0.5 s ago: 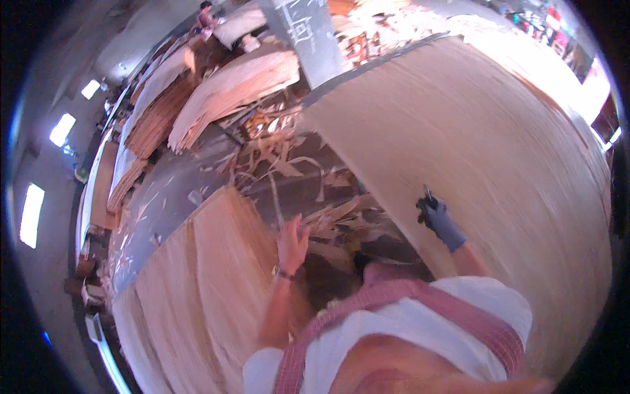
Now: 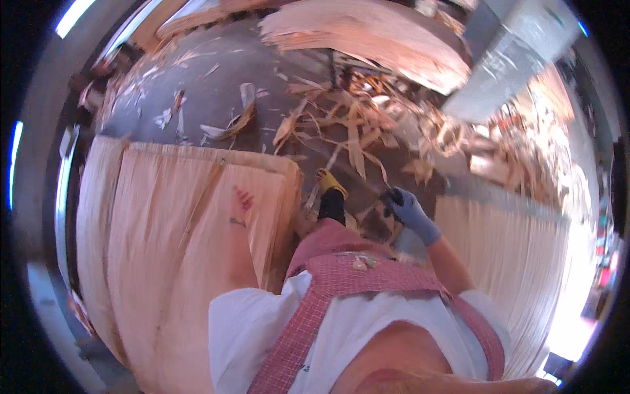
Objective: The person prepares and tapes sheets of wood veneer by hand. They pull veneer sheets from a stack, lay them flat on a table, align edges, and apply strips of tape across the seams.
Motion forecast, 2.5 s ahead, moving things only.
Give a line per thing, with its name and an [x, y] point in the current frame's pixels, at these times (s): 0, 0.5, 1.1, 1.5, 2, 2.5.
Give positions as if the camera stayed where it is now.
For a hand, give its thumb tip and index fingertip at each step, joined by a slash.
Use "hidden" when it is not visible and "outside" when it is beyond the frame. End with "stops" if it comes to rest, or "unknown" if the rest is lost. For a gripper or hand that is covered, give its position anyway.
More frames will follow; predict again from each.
thin bamboo stick: [185, 244] [195, 240] [392, 279] [523, 302] stops
small dark cutting tool: [394, 194] [380, 98] [356, 143] [447, 188] hidden hidden
large pale wood veneer sheet: [502, 271] [502, 271] [502, 271] [502, 271] [502, 271] [473, 315]
left hand: [234, 186]/[242, 190] [218, 194]/[225, 191] [398, 179]/[392, 185] [482, 230]/[479, 241] [560, 239]/[567, 229] [571, 254]/[567, 252]
right hand: [388, 200]/[385, 196] [378, 103]/[378, 105] [365, 142]/[366, 152] [453, 189]/[452, 193] [476, 212]/[471, 211] [485, 202]/[482, 197]

